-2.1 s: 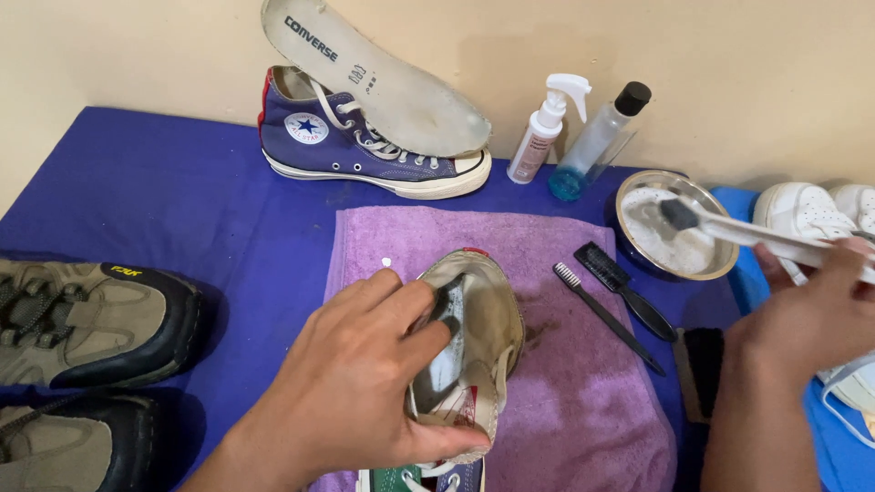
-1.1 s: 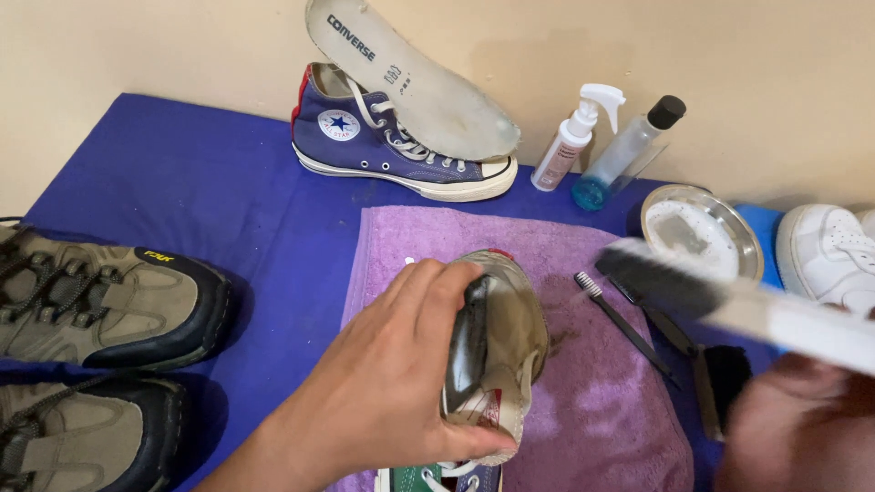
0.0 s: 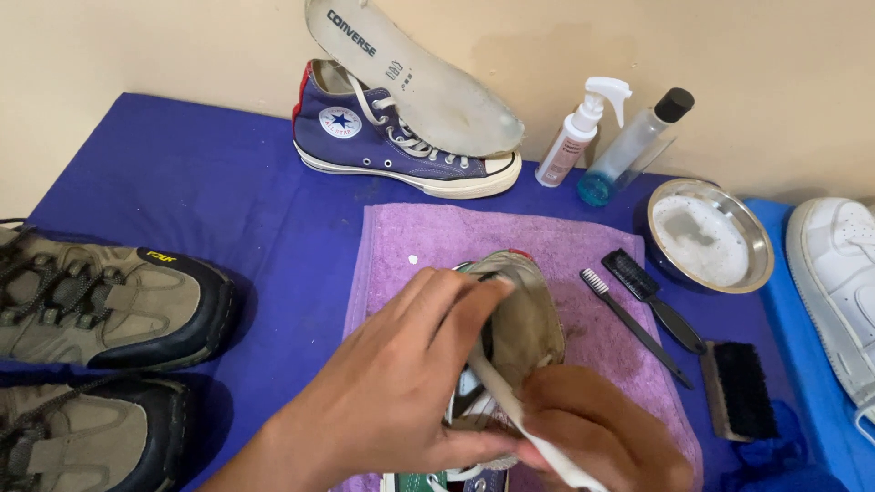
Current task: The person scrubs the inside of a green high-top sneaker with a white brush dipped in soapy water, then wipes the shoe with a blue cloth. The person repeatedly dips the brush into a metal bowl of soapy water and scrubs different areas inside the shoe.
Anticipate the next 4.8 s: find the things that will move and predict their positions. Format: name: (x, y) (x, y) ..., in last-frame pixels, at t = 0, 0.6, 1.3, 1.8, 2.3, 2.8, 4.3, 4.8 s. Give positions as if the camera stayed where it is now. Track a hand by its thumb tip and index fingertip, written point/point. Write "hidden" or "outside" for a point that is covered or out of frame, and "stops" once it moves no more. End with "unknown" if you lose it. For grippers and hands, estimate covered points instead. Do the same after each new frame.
white long-handled brush: (513, 406) (501, 418) (495, 417) (498, 389) (492, 397) (509, 435) (474, 405) (469, 394)
green high-top sneaker: (481, 390) (465, 398) (464, 393) (463, 397) (458, 398) (458, 396) stops
left hand: (535, 453)/(504, 295) (493, 367)/(485, 242) (458, 323)/(489, 261) (454, 328)/(493, 268) (456, 331)/(495, 267) (454, 330)/(493, 267) (463, 323)/(494, 267) (462, 325)/(494, 271)
right hand: (512, 443)/(524, 428) (484, 434)/(490, 391) (507, 447)/(521, 422) (489, 410)/(493, 381) (484, 418)/(488, 389) (520, 486)/(508, 435) (476, 397)/(470, 382) (477, 395)/(461, 368)

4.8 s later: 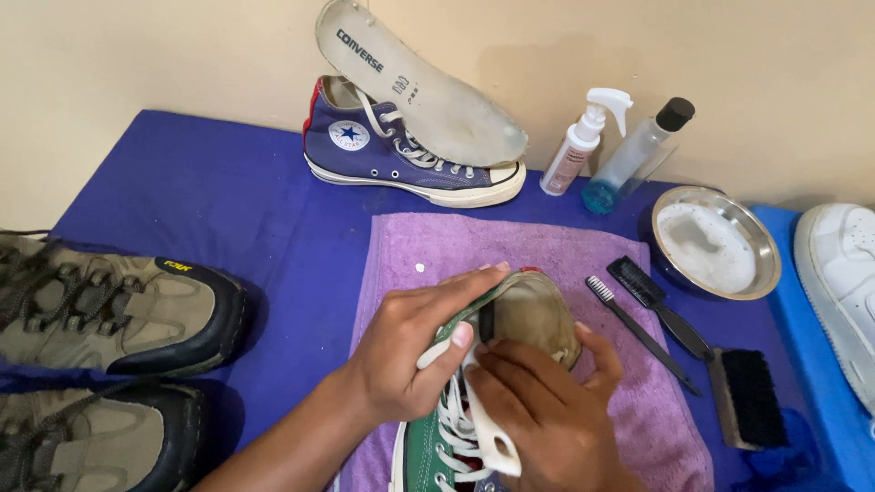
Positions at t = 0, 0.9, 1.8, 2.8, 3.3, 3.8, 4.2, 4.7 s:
white long-handled brush: (477, 396) (470, 434) (474, 421) (501, 395) (497, 391) (492, 388) (491, 382) (506, 397)
green high-top sneaker: (462, 394) (473, 390) (481, 386) (469, 395) stops
left hand: (469, 329)/(500, 276) (466, 332)/(493, 282) (412, 331)/(494, 257) (454, 272)/(509, 273) (463, 269)/(509, 272) (463, 269)/(509, 272) (461, 270)/(508, 273) (447, 236)/(501, 269)
right hand: (484, 397)/(469, 372) (485, 433)/(484, 441) (475, 426)/(473, 417) (496, 388)/(486, 377) (502, 388)/(479, 367) (505, 397)/(481, 363) (506, 381)/(482, 364) (501, 385)/(493, 381)

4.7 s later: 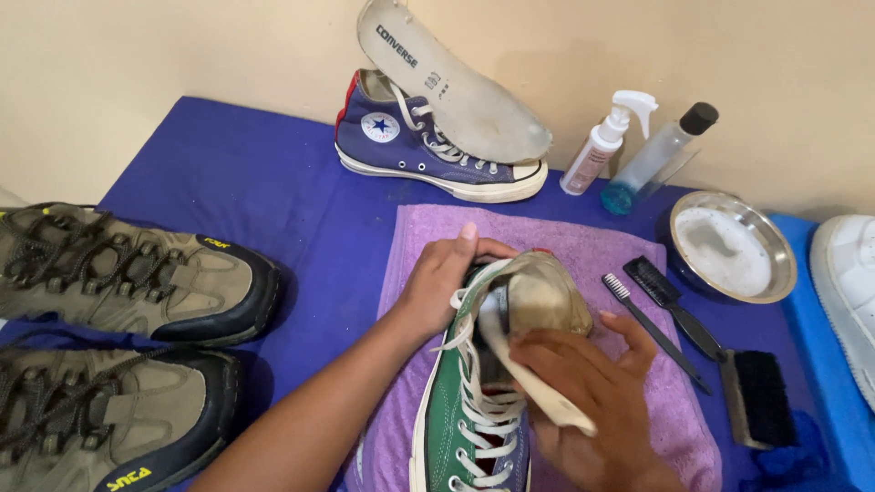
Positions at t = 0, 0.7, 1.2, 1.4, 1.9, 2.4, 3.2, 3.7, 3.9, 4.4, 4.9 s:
white long-handled brush: (525, 376) (502, 370) (501, 373) (509, 383) (522, 390) (510, 385) (505, 398) (496, 397) (497, 389) (501, 378) (504, 394)
left hand: (471, 224)/(520, 259) (472, 199)/(518, 255) (474, 198)/(519, 254) (475, 200)/(519, 255) (477, 196)/(518, 254) stops
right hand: (520, 365)/(512, 360) (502, 367)/(493, 347) (507, 368)/(494, 351) (506, 379)/(498, 360) (503, 392)/(595, 325) (502, 371)/(498, 369) (502, 378)/(489, 362) (487, 390)/(486, 371) (479, 370)/(483, 359) (488, 372)/(489, 348) (491, 385)/(490, 365)

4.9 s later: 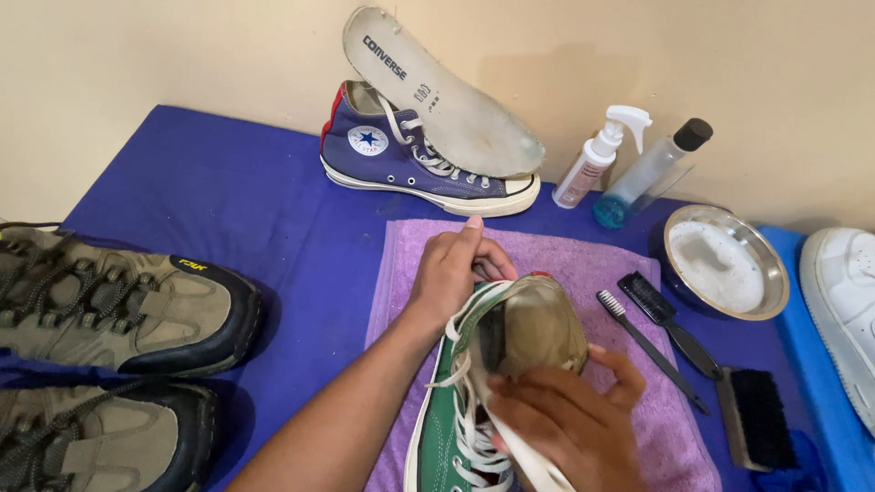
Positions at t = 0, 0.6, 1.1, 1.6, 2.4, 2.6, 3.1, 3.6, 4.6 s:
white long-handled brush: (503, 426) (510, 418) (491, 442) (487, 431) (494, 430) (500, 400) (574, 446) (838, 290) (801, 280)
right hand: (489, 417)/(488, 395) (489, 412)/(491, 399) (474, 458)/(492, 437) (493, 449)/(482, 411) (487, 448)/(500, 394) (489, 395)/(490, 376) (610, 455)/(589, 435) outside (797, 276)/(790, 266)

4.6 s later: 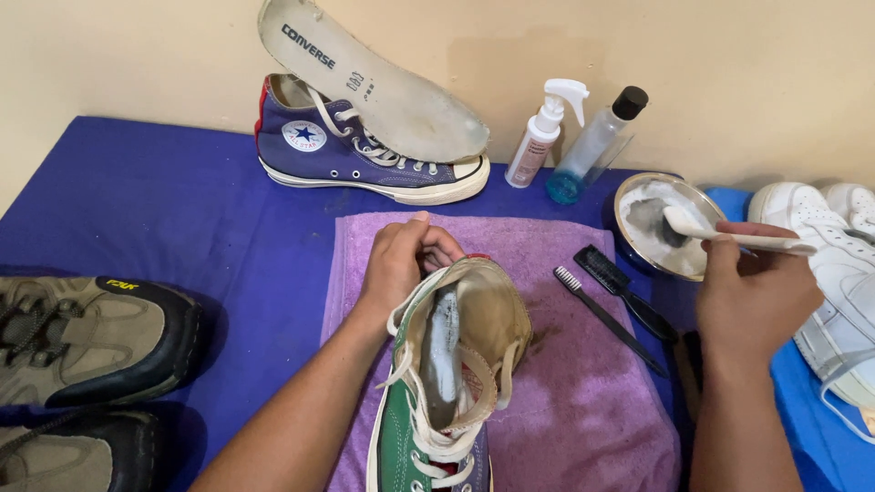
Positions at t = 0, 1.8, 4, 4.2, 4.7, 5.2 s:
white long-handled brush: (738, 239) (746, 286) (436, 393) stops
left hand: (426, 214)/(464, 258) (442, 216)/(471, 261) stops
right hand: (733, 236)/(727, 226) (792, 343)/(803, 333) outside/(579, 472) (510, 412)/(479, 397) (485, 421)/(461, 441) (500, 409)/(473, 376)

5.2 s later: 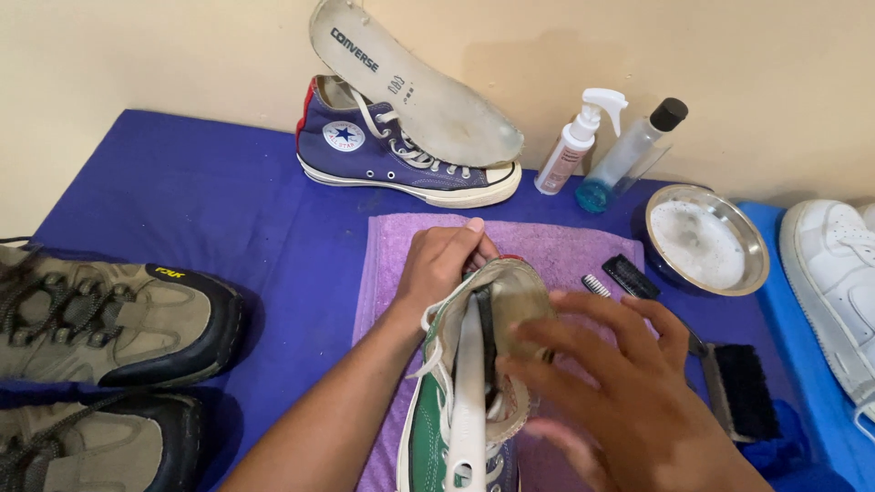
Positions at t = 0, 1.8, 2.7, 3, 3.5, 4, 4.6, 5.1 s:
white long-handled brush: (470, 390) (470, 390) (451, 404) (462, 402) (501, 393) (485, 418) (487, 391) (498, 395)
left hand: (479, 221)/(497, 267) (483, 226)/(493, 275) (487, 236)/(492, 294) (489, 237)/(458, 288) (489, 239)/(501, 294) (488, 238)/(467, 289) (491, 240)/(503, 290) (491, 240)/(505, 289)
right hand: (530, 412)/(508, 378) outside/(467, 480) (475, 465)/(453, 432) (482, 441)/(439, 435) (518, 441)/(493, 402) (483, 430)/(472, 442) (495, 415)/(472, 411) (497, 435)/(491, 411)

